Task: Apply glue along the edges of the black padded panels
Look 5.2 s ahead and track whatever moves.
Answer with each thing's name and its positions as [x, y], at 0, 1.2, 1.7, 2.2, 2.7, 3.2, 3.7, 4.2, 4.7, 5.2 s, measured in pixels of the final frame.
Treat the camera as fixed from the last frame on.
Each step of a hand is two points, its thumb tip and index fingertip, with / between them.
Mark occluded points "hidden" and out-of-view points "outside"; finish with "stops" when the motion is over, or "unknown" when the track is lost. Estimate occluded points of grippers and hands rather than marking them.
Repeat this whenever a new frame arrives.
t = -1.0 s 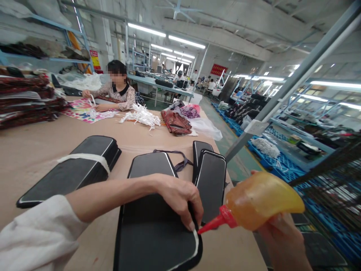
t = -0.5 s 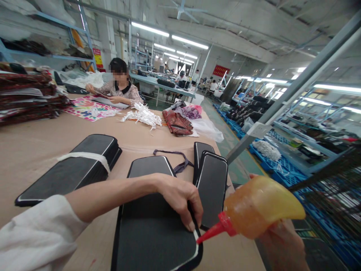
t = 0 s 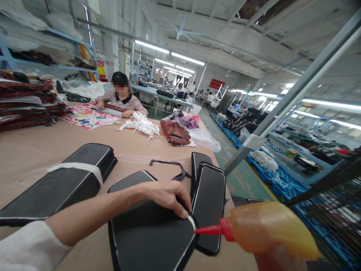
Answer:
glue squeeze bottle with red nozzle: hidden [249, 221] [248, 226] [250, 229] [252, 232] [244, 232] [263, 221] [261, 210] [261, 211] [258, 215]
black padded panel with white edging: [148, 228] [150, 227] [150, 223] [148, 221] [147, 214] [145, 214] [151, 235] [158, 223] stops
left hand: [187, 221]/[191, 223] [183, 199]/[183, 200] [182, 196]/[182, 198] [180, 193]/[181, 195] [176, 183]/[175, 185] [173, 175]/[171, 177] [161, 192]/[161, 191] [149, 211]/[159, 197] stops

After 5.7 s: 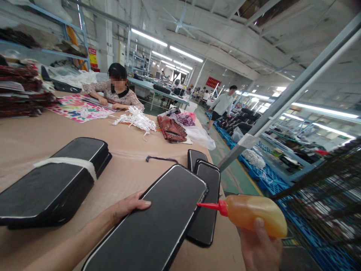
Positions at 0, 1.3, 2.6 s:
glue squeeze bottle with red nozzle: [252, 215] [250, 226] [245, 233]
black padded panel with white edging: [155, 222] [160, 224] [164, 220]
left hand: [150, 205]/[161, 191] [158, 197]/[167, 189] [164, 187]/[169, 183]
right hand: [257, 217]/[261, 206] [255, 234]/[256, 221] [247, 241]/[262, 230]

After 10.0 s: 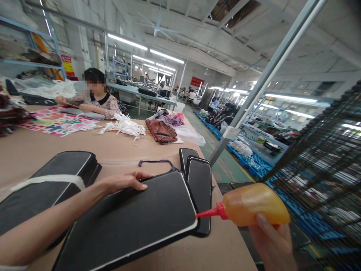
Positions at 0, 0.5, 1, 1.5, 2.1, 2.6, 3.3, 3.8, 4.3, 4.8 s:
glue squeeze bottle with red nozzle: [252, 205] [253, 213] [250, 215] [246, 215] [236, 213] [232, 214] [230, 215] [225, 218] [223, 221] [220, 222]
black padded panel with white edging: [133, 222] [140, 216] [145, 216] [145, 216] [149, 216] [154, 217] [157, 215] [160, 214] [161, 209] [157, 203]
left hand: [147, 189]/[159, 176] [150, 187]/[158, 179] [152, 188]/[162, 179] [152, 188]/[161, 179] [156, 183]/[163, 178] [159, 182]/[166, 178] [161, 181]/[164, 181] [162, 178]/[163, 179] [162, 176]/[163, 177] [159, 174]/[161, 172]
right hand: [257, 211]/[258, 195] [253, 215]/[263, 208] [251, 216]/[261, 217] [244, 215]/[252, 217] [233, 214]/[240, 213] [228, 217]/[240, 206] [228, 224]/[236, 220] [219, 225]/[229, 225] [225, 227]/[227, 221] [220, 227]/[227, 212]

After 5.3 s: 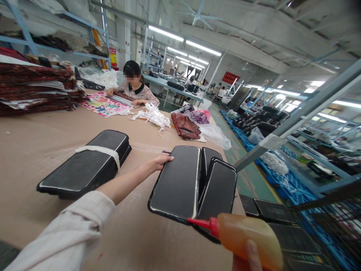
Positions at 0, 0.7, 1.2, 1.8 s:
glue squeeze bottle with red nozzle: [246, 237] [250, 193] [231, 220] [260, 211]
black padded panel with white edging: [177, 183] [188, 197] [188, 191] [188, 194]
left hand: [177, 160]/[176, 159] [194, 168]/[197, 163] [191, 166]/[199, 159] [195, 169]/[203, 160]
right hand: [239, 242]/[252, 234] [253, 194]/[263, 191] [237, 224]/[249, 216] [262, 218]/[270, 213]

